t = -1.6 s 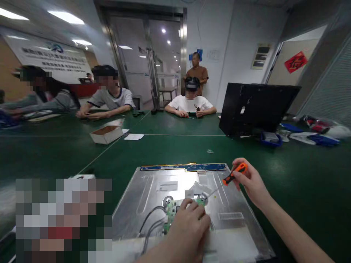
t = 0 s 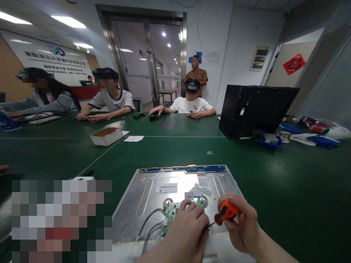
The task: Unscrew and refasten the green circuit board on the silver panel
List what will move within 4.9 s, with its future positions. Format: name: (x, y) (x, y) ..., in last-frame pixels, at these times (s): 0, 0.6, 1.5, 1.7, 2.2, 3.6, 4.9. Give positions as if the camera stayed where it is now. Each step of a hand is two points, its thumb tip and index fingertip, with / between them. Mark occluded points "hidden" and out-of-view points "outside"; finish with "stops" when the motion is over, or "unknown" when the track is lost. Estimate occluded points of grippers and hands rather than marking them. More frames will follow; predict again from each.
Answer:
right hand: (230, 223)/(231, 201) (225, 226)/(223, 205) (220, 225)/(222, 203) (221, 223)/(220, 203) (217, 220)/(216, 204) (217, 216)/(217, 197) (217, 215)/(220, 194)

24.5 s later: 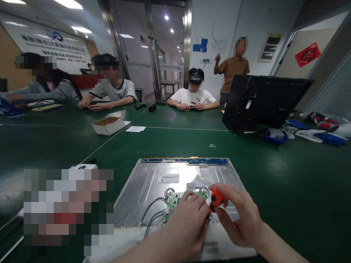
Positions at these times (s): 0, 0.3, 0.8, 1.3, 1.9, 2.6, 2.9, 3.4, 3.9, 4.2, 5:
orange and black screwdriver: (217, 199) (222, 202) (215, 198) (219, 205) (225, 205) (216, 201) (223, 204) (218, 202) (225, 204) (218, 202) (221, 201)
right hand: (222, 208)/(217, 188) (219, 207)/(221, 193) (223, 209)/(217, 190) (220, 208)/(216, 200) (218, 209)/(227, 200) (222, 207)/(214, 195) (221, 210)/(226, 194) (223, 208)/(217, 194) (220, 209)/(226, 194) (224, 206)/(217, 193) (222, 205)/(218, 195)

